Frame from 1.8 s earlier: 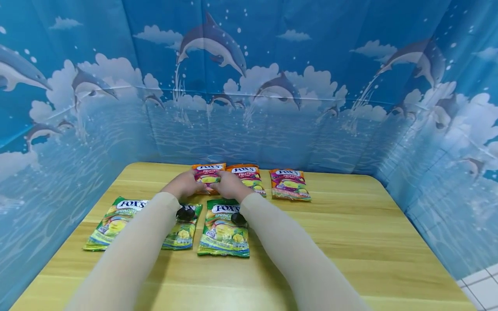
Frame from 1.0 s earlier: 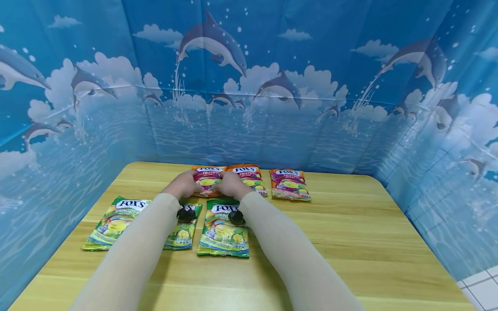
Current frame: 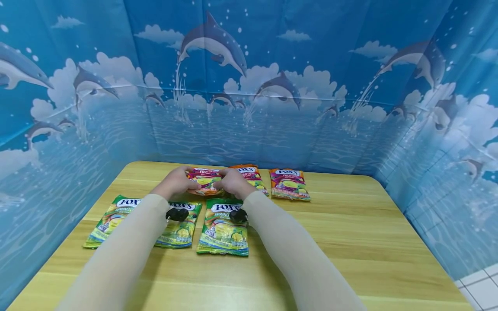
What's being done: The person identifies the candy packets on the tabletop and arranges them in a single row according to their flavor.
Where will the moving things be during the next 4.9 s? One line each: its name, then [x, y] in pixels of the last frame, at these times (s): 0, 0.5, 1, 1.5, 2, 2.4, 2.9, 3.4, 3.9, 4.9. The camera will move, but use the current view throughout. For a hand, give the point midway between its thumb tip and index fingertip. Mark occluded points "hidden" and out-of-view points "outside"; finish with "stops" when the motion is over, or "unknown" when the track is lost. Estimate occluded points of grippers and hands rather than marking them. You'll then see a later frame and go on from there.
orange and purple Fox's Fruits candy packet: [205, 181] [207, 175] [230, 176] [260, 191] [276, 213] [276, 224] [275, 227] stops
left hand: [205, 178] [207, 167] [229, 169] [259, 185] [274, 208] [275, 222] [274, 228] [274, 233] stops
right hand: [223, 178] [226, 171] [249, 171] [278, 187] [295, 208] [296, 220] [294, 227] stops

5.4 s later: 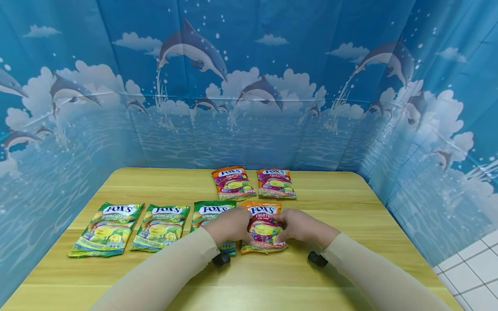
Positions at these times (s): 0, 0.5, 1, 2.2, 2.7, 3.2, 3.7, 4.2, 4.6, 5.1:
left hand: [261, 234] [260, 235] [260, 235] [255, 219] [233, 184] stops
right hand: [281, 228] [281, 229] [281, 228] [281, 221] [266, 187] [253, 180] [249, 183] stops

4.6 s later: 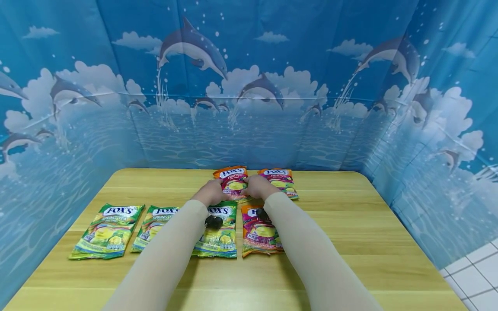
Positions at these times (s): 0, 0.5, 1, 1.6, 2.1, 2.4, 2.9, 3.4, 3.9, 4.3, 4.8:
orange and purple Fox's Fruits candy packet: [233, 183] [233, 183] [233, 183] [236, 181] [251, 176] [263, 178] [292, 193] [310, 213] [314, 225] stops
left hand: [235, 188] [235, 188] [235, 190] [236, 182] [250, 176] [263, 178] [289, 191] [307, 212] [311, 227] [311, 229] [313, 232]

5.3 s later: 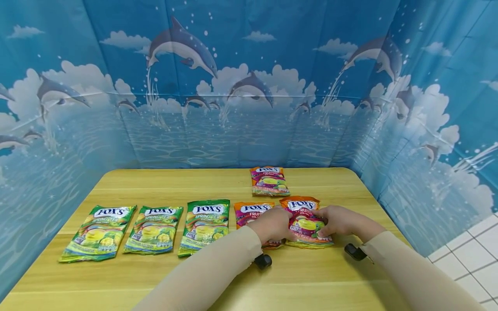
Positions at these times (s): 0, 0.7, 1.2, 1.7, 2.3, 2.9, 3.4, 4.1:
left hand: [303, 228] [303, 227] [303, 228] [303, 228] [303, 228] [303, 228] [303, 229] [295, 205]
right hand: [322, 224] [322, 224] [322, 223] [322, 223] [321, 223] [322, 223] [322, 224] [318, 205]

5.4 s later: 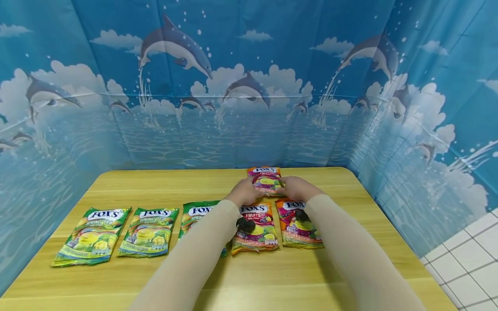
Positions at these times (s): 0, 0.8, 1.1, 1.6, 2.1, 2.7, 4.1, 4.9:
orange and purple Fox's Fruits candy packet: [266, 181] [265, 182] [265, 182] [265, 183] [266, 182] [279, 179] [339, 208] [344, 220]
left hand: [266, 184] [265, 187] [265, 187] [265, 188] [268, 185] [279, 182] [337, 214] [345, 227]
right hand: [284, 184] [282, 190] [281, 189] [282, 184] [283, 184] [296, 180] [357, 208] [368, 219]

